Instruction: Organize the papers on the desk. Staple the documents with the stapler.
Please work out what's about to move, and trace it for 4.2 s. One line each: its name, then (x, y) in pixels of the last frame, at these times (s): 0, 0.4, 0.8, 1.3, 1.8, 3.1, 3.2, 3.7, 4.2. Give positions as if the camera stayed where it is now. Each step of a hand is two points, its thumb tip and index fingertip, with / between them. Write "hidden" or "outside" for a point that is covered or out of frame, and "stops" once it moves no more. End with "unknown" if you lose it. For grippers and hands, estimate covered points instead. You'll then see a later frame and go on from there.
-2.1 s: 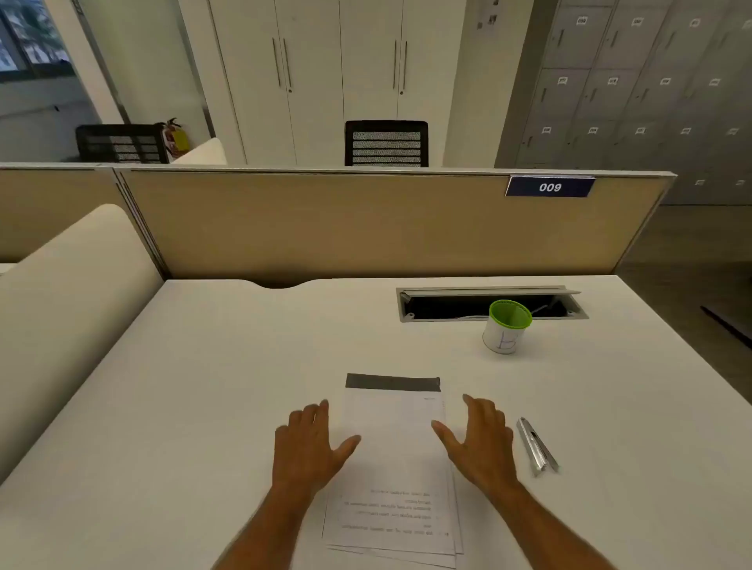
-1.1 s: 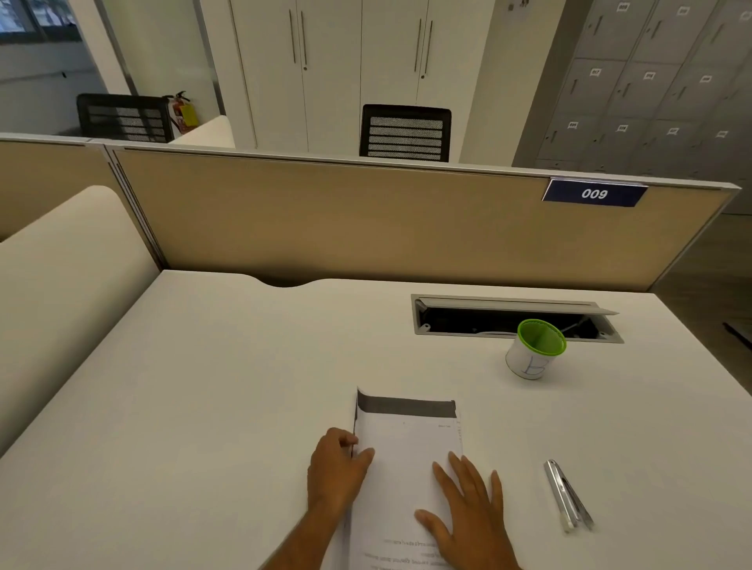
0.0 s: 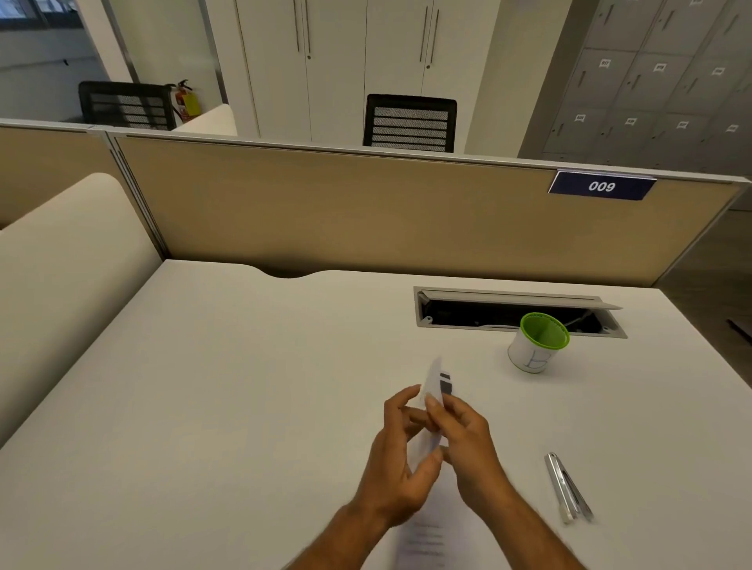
stack of printed papers: (430, 464) (452, 469) (455, 464) (434, 488) (413, 486) (455, 517) (457, 517) (486, 507) (490, 511)
silver metal stapler: (568, 488) (568, 488) (568, 488) (568, 488) (560, 487) (459, 472) (461, 474) (442, 474) (438, 475)
left hand: (447, 446)/(424, 387) (421, 394)/(401, 344) (398, 352)/(393, 361) (351, 398)/(348, 402) (343, 425)/(331, 410) (387, 487)/(371, 462) (388, 489)/(371, 464) (405, 486)/(381, 457) (421, 485)/(409, 432)
right hand: (428, 398)/(425, 390) (445, 399)/(432, 391) (465, 424)/(442, 395) (495, 444)/(497, 421) (542, 473)/(571, 481) (448, 475)/(446, 450) (451, 465)/(446, 450) (426, 480)/(423, 468) (424, 474)/(423, 462)

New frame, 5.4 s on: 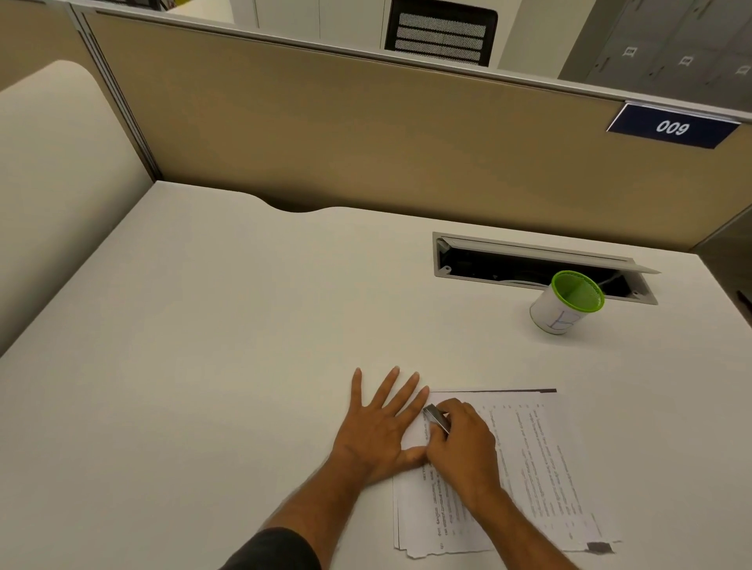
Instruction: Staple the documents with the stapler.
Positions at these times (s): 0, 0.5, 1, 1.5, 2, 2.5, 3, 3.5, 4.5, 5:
silver metal stapler: (441, 422) (445, 426) (449, 433) (455, 435) (448, 427) (444, 424) (439, 425) (432, 427) (439, 423) (431, 422)
right hand: (433, 422)/(435, 410) (438, 420)/(449, 414) (443, 422)/(448, 414) (446, 421)/(445, 418) (435, 426)/(439, 410) (432, 420)/(434, 406) (430, 429)/(428, 411) (430, 440)/(428, 422) (429, 419)/(429, 404) (431, 434)/(431, 416)

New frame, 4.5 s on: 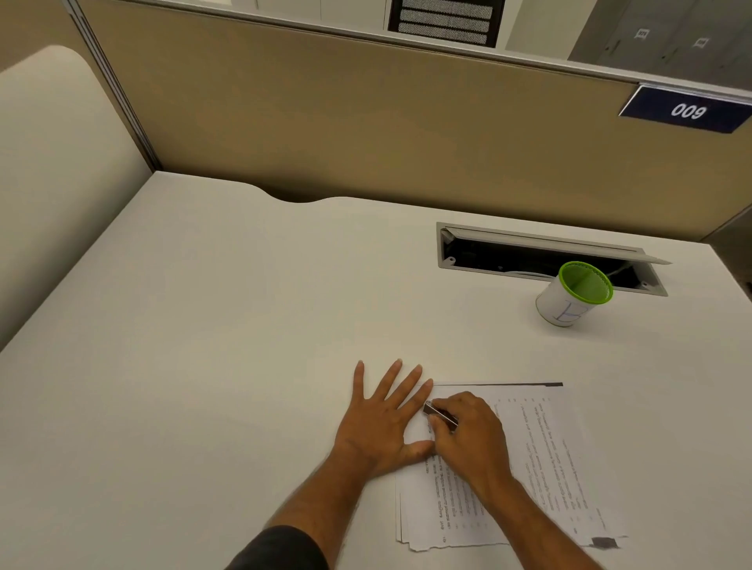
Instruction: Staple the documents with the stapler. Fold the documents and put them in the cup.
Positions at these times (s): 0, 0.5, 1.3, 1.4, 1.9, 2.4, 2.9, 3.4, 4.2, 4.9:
stack of printed papers: (509, 463) (509, 463) (467, 489) (463, 490) (453, 491) (444, 498) (446, 502) (462, 491) (473, 406) (456, 413)
silver metal stapler: (443, 416) (435, 415) (535, 360) (537, 363) (544, 379) stops
left hand: (438, 443)/(429, 380) (438, 443)/(429, 381) (427, 437)/(434, 384) (419, 433)/(435, 386) (422, 437)/(422, 361) (425, 432)/(419, 359) (423, 431)/(414, 363) (436, 420)/(408, 358) (459, 349)/(460, 338) (486, 352)/(482, 333)
right hand: (432, 412)/(433, 397) (434, 428)/(434, 409) (528, 372)/(526, 356) (529, 372)/(526, 362) (453, 415)/(466, 384) (436, 448)/(456, 419) (433, 452)/(458, 430) (462, 421)/(456, 410) (471, 394)/(472, 361) (493, 358)/(489, 343)

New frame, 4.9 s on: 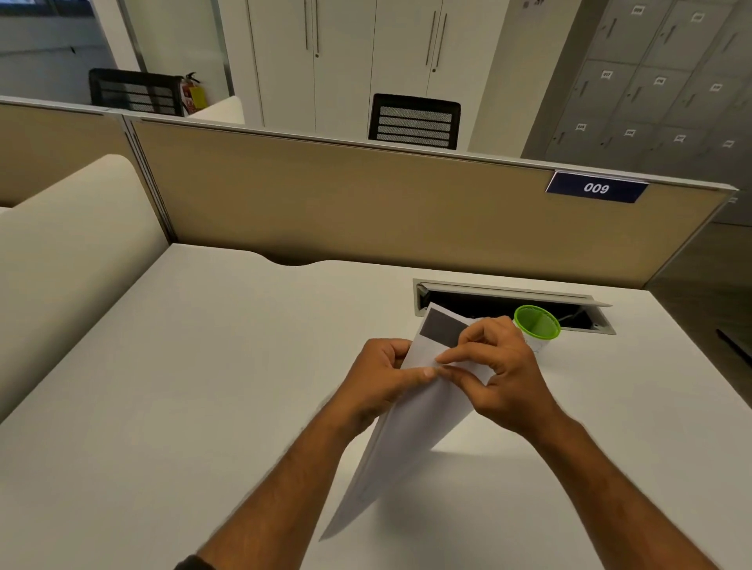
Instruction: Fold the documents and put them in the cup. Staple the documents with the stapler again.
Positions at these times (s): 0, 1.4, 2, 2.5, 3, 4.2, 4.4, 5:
stack of printed papers: (417, 414) (423, 452) (410, 430) (422, 399) (422, 380) (428, 362) (426, 362) (410, 364)
left hand: (437, 363)/(436, 352) (450, 366)/(444, 368) (426, 348)/(423, 337) (417, 333)/(416, 323) (412, 328)/(411, 318) (384, 331)/(381, 311) (383, 333)/(377, 311) (358, 318)/(366, 324)
right hand: (442, 368)/(439, 357) (445, 372)/(447, 368) (463, 348)/(467, 346) (546, 319)/(548, 315) (547, 309)/(549, 305) (469, 359)/(475, 340) (461, 369)/(474, 347) (470, 386)/(483, 372)

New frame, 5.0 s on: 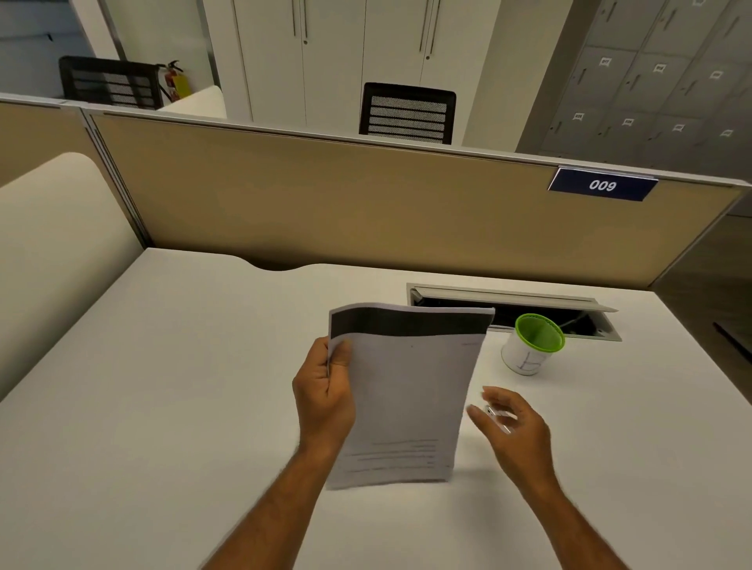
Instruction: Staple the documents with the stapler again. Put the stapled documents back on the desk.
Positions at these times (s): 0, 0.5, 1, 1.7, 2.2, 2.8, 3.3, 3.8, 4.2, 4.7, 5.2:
stack of printed papers: (402, 397) (389, 411) (393, 426) (410, 470) (416, 494) (432, 520) (444, 521) (441, 509) (432, 504) (424, 489) (420, 494)
silver metal stapler: (501, 417) (514, 428) (546, 416) (479, 378) (444, 365) (414, 395) (418, 397) (418, 392) (416, 393) (536, 353) (550, 471)
left hand: (342, 345)/(351, 351) (344, 343)/(352, 348) (350, 351)/(357, 354) (372, 380)/(379, 378) (381, 396)/(389, 403) (396, 411)/(408, 425) (401, 411)/(412, 427) (401, 407)/(412, 417) (397, 402)/(408, 407) (382, 400)/(394, 410) (377, 400)/(386, 412)
right hand: (469, 411)/(483, 394) (513, 455)/(531, 443) (550, 365)/(536, 370) (485, 337)/(432, 359) (420, 388)/(421, 340) (398, 416)/(400, 370) (399, 415)/(403, 376) (399, 401)/(404, 370) (397, 407)/(396, 367) (552, 331)/(527, 329) (528, 476)/(552, 470)

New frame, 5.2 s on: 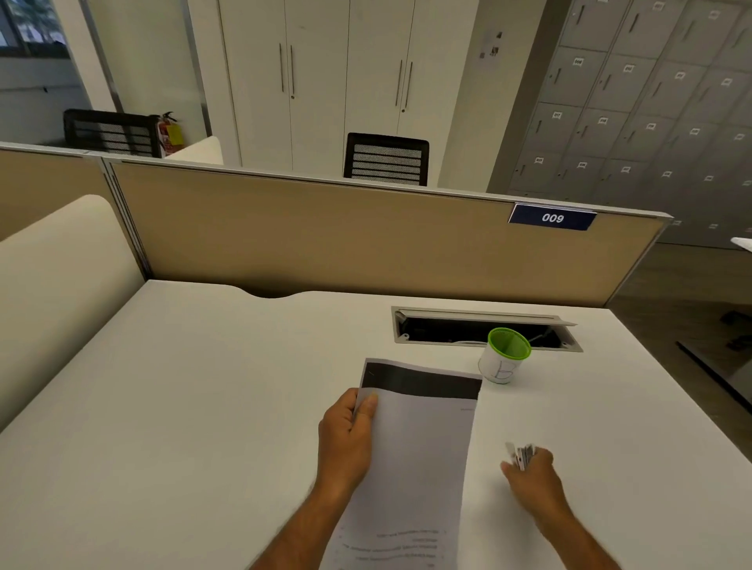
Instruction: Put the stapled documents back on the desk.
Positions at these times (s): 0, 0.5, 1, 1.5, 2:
stack of printed papers: (409, 470) (401, 472) (398, 472) (400, 479) (391, 493)
silver metal stapler: (522, 458) (507, 481) (514, 487) stops
left hand: (369, 393)/(378, 403) (360, 396)/(369, 405) (353, 399)/(360, 401) (359, 478)/(349, 466) (354, 496)/(333, 468)
right hand: (504, 467)/(525, 462) (486, 487)/(506, 490) (447, 479)/(443, 459) (445, 489)/(447, 484) (431, 494)/(442, 492)

